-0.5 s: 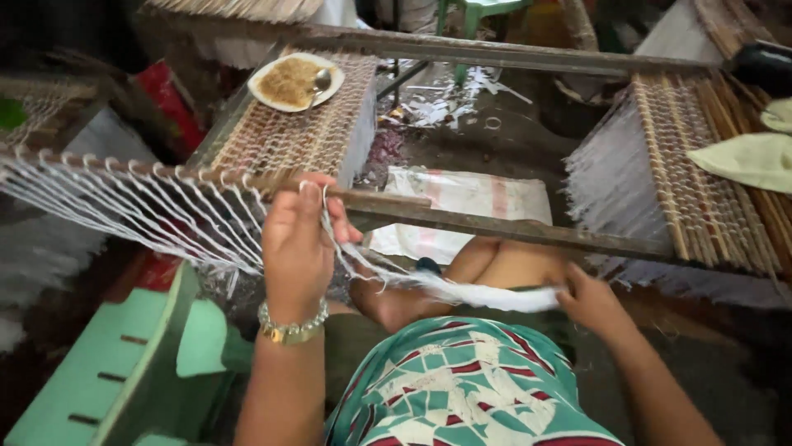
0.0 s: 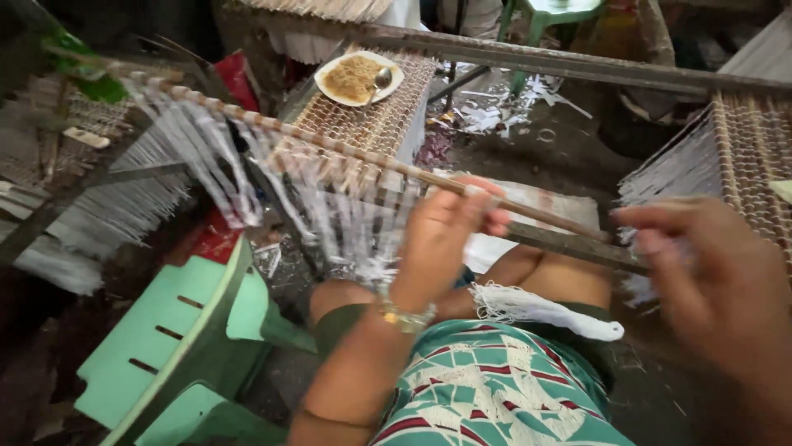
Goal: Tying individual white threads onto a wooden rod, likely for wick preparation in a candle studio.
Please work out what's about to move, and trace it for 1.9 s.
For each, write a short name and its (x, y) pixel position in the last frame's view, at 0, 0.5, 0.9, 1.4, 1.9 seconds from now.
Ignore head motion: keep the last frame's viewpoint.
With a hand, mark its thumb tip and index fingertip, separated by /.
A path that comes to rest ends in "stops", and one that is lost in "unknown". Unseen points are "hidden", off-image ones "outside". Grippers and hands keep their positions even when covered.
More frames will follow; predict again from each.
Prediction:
wooden rod with tied white threads: (337, 146) (359, 136) (369, 150) (373, 153) (363, 134)
left hand: (482, 194)/(502, 199) (541, 231)/(546, 220) (531, 224)/(537, 216) (531, 220)/(520, 216) (498, 205)/(507, 230)
right hand: (639, 239)/(622, 220) (573, 218)/(566, 205) (565, 217)/(574, 214) (575, 218)/(580, 214) (589, 225)/(567, 203)

